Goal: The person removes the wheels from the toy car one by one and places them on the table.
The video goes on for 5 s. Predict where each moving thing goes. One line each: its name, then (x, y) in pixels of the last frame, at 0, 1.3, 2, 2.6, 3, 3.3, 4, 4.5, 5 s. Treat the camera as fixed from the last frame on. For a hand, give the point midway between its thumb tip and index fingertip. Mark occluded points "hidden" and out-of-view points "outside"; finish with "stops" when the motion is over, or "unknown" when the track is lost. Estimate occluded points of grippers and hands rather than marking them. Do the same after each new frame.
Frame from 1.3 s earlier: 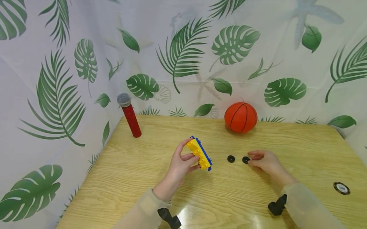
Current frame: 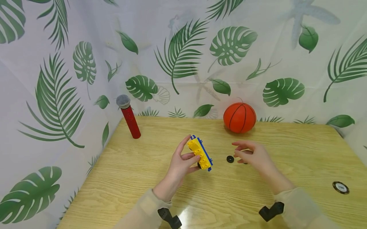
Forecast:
yellow and blue toy car: (200, 153) (209, 158) (210, 160) stops
black toy wheel: hidden (199, 149) (202, 149) (206, 150) (207, 150) (207, 150) (209, 148) (209, 150) (212, 151)
black toy wheel: (199, 165) (204, 169) (203, 171) (203, 173) (201, 172) (200, 172) (201, 168) (202, 170) (204, 171)
left hand: (200, 143) (208, 146) (210, 148) stops
right hand: (235, 144) (222, 147) stops

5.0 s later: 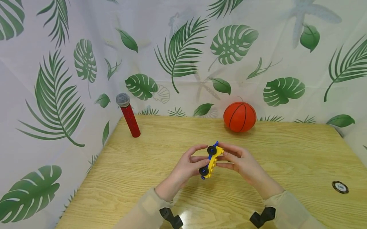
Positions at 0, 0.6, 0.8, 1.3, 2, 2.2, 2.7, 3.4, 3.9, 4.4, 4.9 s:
black toy wheel: (212, 150) (213, 151) (214, 153) (218, 158) stops
black toy wheel: (204, 170) (200, 169) (198, 168) (198, 162) (198, 154) (198, 152) (200, 150) stops
right hand: (222, 145) (223, 145) (224, 144) (221, 152) (223, 151) (222, 153) (220, 155) stops

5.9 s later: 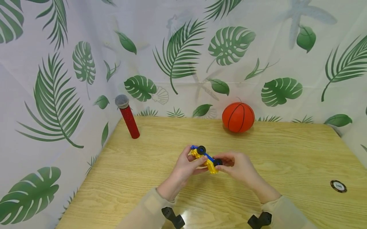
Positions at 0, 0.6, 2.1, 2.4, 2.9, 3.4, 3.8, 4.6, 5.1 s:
black toy wheel: (218, 163) (218, 166) (228, 155) (231, 154) (241, 151) (252, 149) (258, 150) (261, 156) (260, 159)
black toy wheel: (201, 150) (204, 150) (197, 145) (198, 145) stops
left hand: (208, 149) (209, 149) (204, 145) (204, 143) (202, 141) stops
right hand: (218, 158) (218, 161) (227, 150) (230, 150) (240, 148) (249, 145) (253, 145) (259, 151) (258, 155)

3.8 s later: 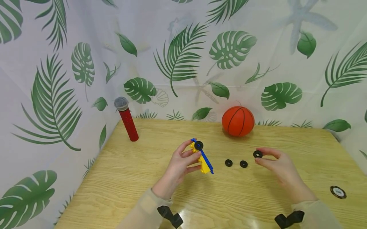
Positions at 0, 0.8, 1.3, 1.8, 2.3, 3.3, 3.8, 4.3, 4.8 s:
black toy wheel: (258, 154) (261, 160) (260, 163) stops
black toy wheel: (198, 146) (199, 146) (199, 146) (199, 147) (199, 146) (203, 148) (202, 146) (205, 148) (210, 150)
left hand: (202, 143) (202, 144) (202, 145) (202, 145) (202, 145) (205, 144) (205, 146) (207, 149) (210, 149)
right hand: (254, 149) (259, 155) (258, 159) (258, 160) (258, 161) (248, 147) (241, 144) (235, 143) (230, 143)

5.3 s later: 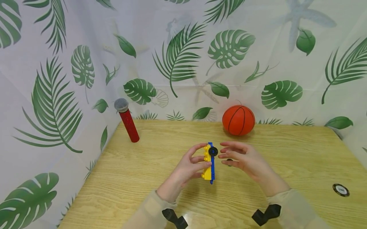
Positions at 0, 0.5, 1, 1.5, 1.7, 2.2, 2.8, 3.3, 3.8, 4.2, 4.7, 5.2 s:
yellow and blue toy car: (209, 163) (212, 165) (214, 169) (214, 172) (213, 174) (214, 175) (214, 175) (208, 171) (209, 169) (209, 168) stops
black toy wheel: (213, 151) (216, 153) (219, 155) (220, 159) (220, 159) (221, 161) (221, 161) (225, 158) (224, 157) (225, 154) (231, 152) (241, 152)
left hand: (213, 150) (215, 150) (217, 153) (218, 156) (218, 157) (219, 158) (220, 158) (219, 158) (215, 155) (214, 154) (213, 153) (212, 152)
right hand: (224, 144) (220, 147) (218, 151) (219, 154) (219, 156) (218, 156) (218, 156) (220, 155) (221, 152) (223, 152) (228, 149) (238, 148)

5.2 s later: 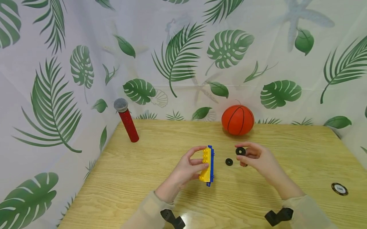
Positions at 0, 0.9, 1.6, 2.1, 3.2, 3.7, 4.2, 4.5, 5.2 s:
black toy wheel: (240, 151) (261, 153) (272, 156) (276, 159) (275, 162) (274, 163) stops
right hand: (237, 147) (255, 148) (265, 151) (267, 154) (270, 158) stops

